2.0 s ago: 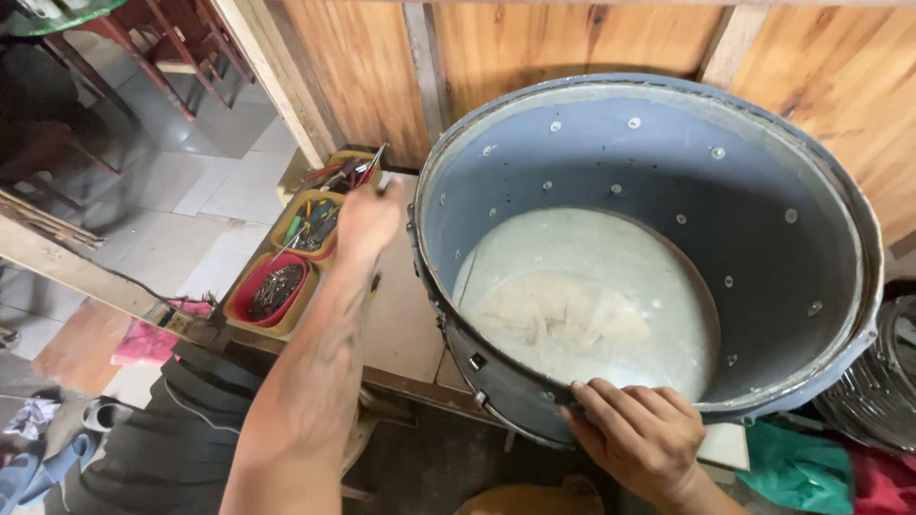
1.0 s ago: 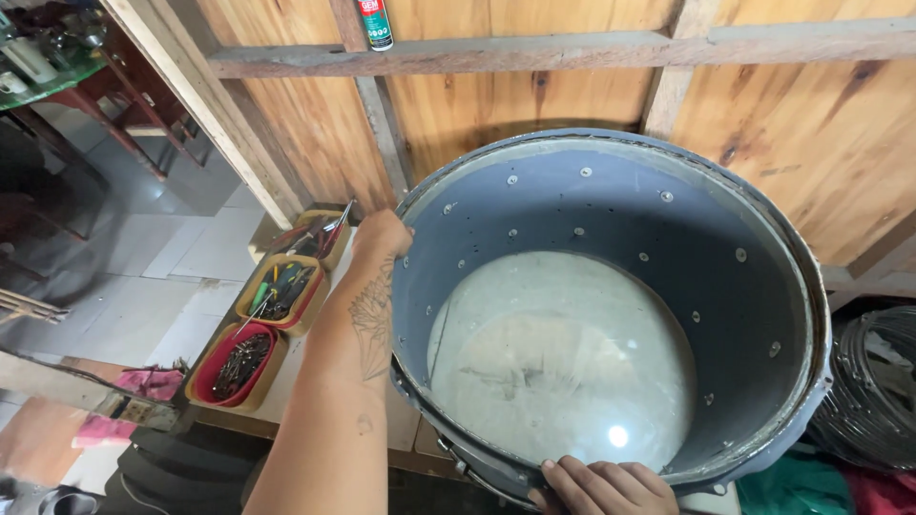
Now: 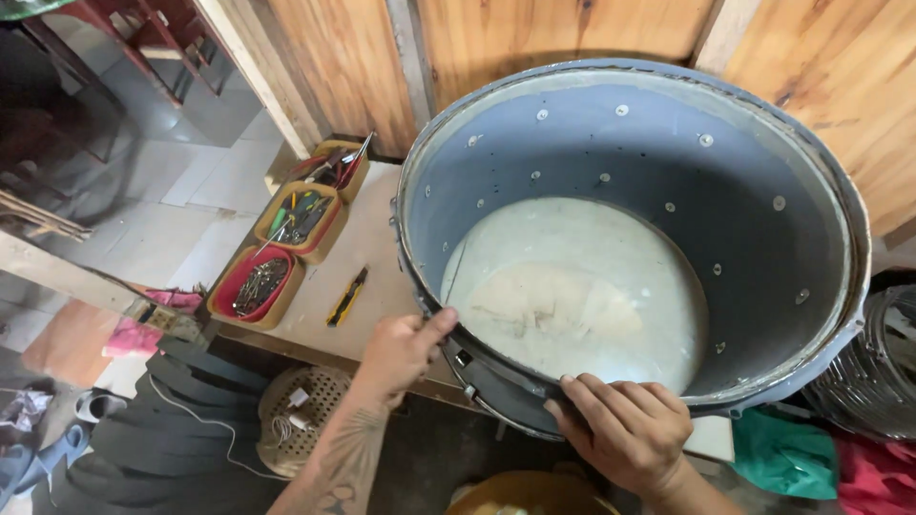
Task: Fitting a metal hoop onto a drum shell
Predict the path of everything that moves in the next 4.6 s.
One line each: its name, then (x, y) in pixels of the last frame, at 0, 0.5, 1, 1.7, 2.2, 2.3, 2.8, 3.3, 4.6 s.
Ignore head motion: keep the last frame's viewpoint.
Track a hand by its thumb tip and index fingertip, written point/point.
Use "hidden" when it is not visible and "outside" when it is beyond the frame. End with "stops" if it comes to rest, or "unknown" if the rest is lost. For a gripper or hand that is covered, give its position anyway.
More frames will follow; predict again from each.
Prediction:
blue-grey metal drum hoop: (630, 236) (627, 238) (630, 236) (633, 238) (631, 235) (631, 237) (631, 232) (629, 222) (633, 207)
large blue-grey drum shell: (608, 260) (606, 262) (609, 261) (611, 263) (609, 261) (609, 263) (616, 258) (616, 249) (620, 242)
left hand: (454, 314)/(435, 347) (467, 321)/(438, 347) (464, 325)/(426, 347) (468, 322)/(448, 349) (475, 323)/(443, 354) (482, 331)/(453, 378) (560, 372)/(541, 362) (570, 355)/(549, 346) (575, 386)/(585, 335)
right hand: (550, 398)/(565, 381) (548, 399)/(565, 383) (547, 403)/(566, 388) (551, 403)/(571, 385) (557, 401)/(577, 382) (557, 400)/(577, 382) (561, 401)/(578, 378) (575, 381)/(589, 358) (602, 386)/(606, 342)

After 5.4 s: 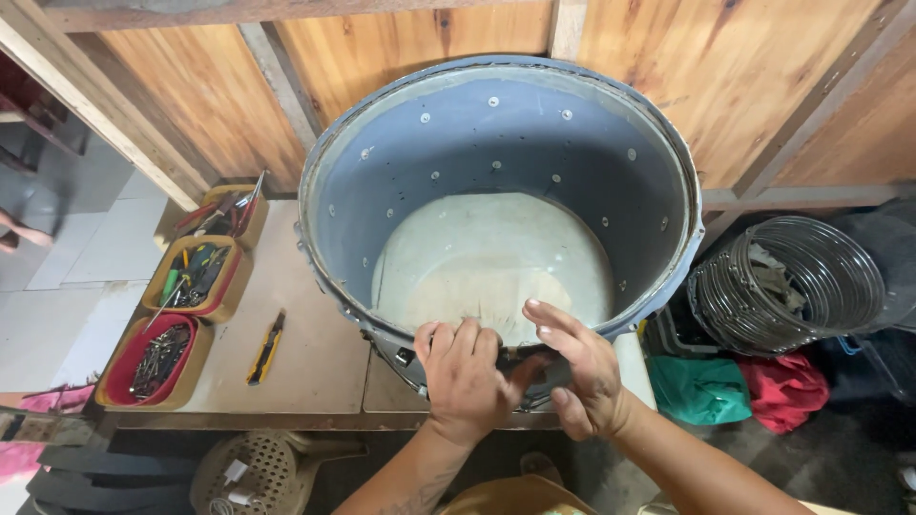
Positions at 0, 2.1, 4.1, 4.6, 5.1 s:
blue-grey metal drum hoop: (499, 205) (531, 270) (517, 243) (514, 244) (486, 242)
large blue-grey drum shell: (497, 235) (516, 281) (498, 261) (495, 261) (469, 260)
right hand: (559, 390)/(539, 332) (521, 82)/(545, 92) (329, 211)/(313, 183) (327, 209)/(308, 180) (232, 346)/(282, 321)

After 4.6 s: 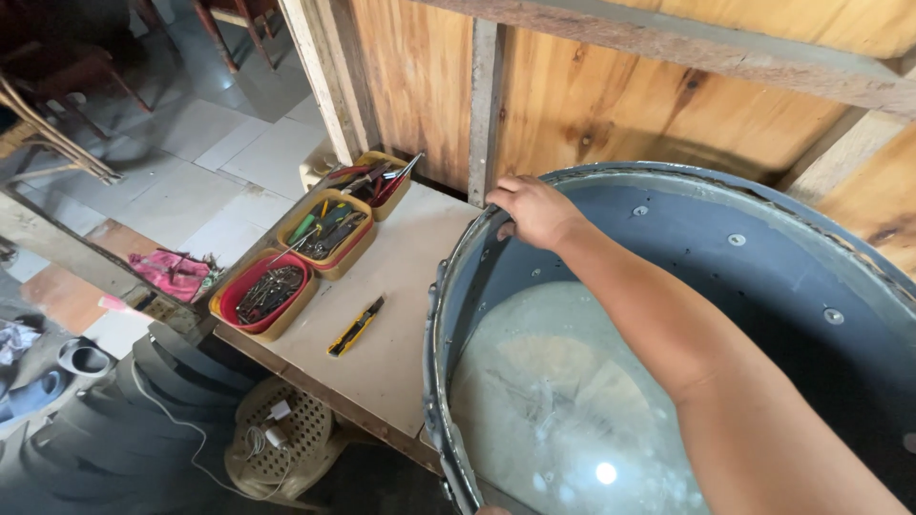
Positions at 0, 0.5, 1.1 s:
blue-grey metal drum hoop: (701, 383) (710, 402) (714, 410)
large blue-grey drum shell: (666, 389) (674, 410) (678, 418)
right hand: (498, 240)/(493, 203) (380, 389)/(438, 383) (393, 436)/(444, 414)

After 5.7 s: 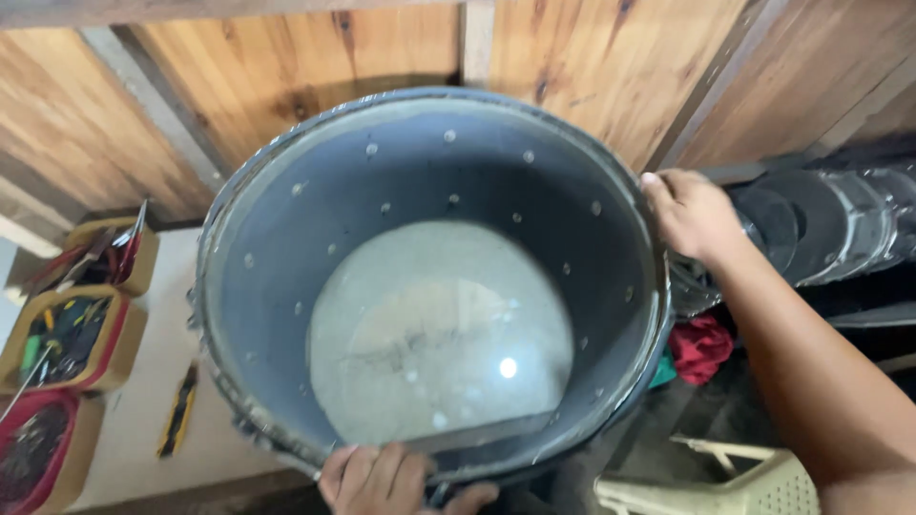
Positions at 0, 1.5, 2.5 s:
blue-grey metal drum hoop: (434, 286) (476, 298) (473, 278)
large blue-grey drum shell: (437, 298) (467, 321) (460, 298)
left hand: (482, 473)/(431, 487) outside/(400, 447) (213, 194)/(214, 222)
right hand: (644, 179)/(653, 197) (431, 499)/(408, 455) (395, 510)/(398, 473)

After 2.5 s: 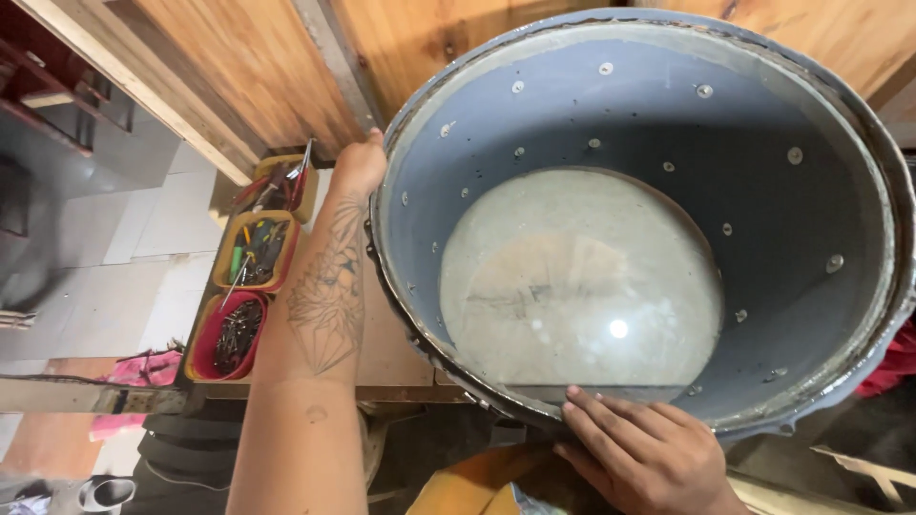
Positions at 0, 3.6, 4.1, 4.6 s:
blue-grey metal drum hoop: (641, 226) (594, 227) (588, 229) (647, 218)
large blue-grey drum shell: (623, 246) (589, 236) (586, 237) (635, 223)
left hand: (376, 130)/(371, 158) outside/(611, 4) outside (366, 83)/(350, 101)

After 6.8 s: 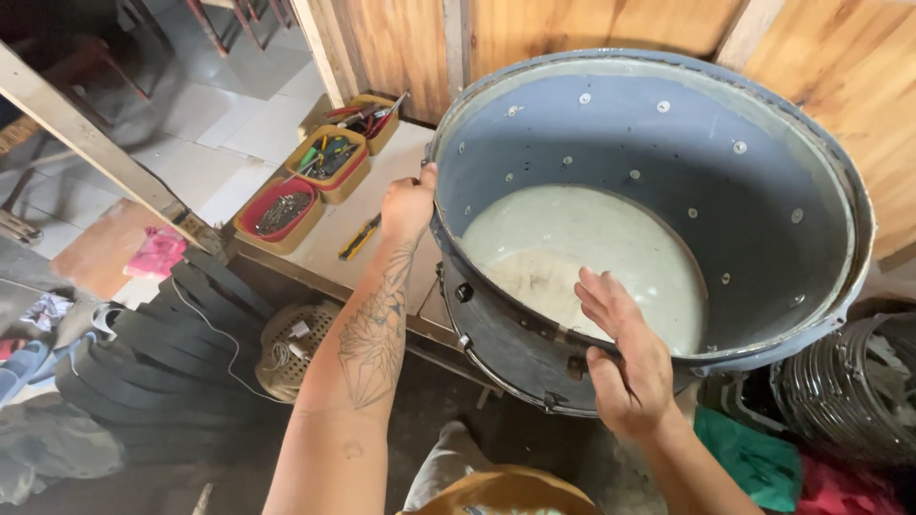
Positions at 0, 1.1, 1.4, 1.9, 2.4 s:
blue-grey metal drum hoop: (650, 209) (633, 190) (641, 172) (711, 156) (840, 406)
left hand: (430, 164)/(427, 203) (446, 146)/(431, 175) (450, 125)/(432, 158) (494, 152)/(480, 144) (639, 355)/(635, 324)
right hand: (603, 354)/(607, 280) (855, 289)/(848, 289) (882, 270)/(878, 268) (853, 455)/(870, 443) outside

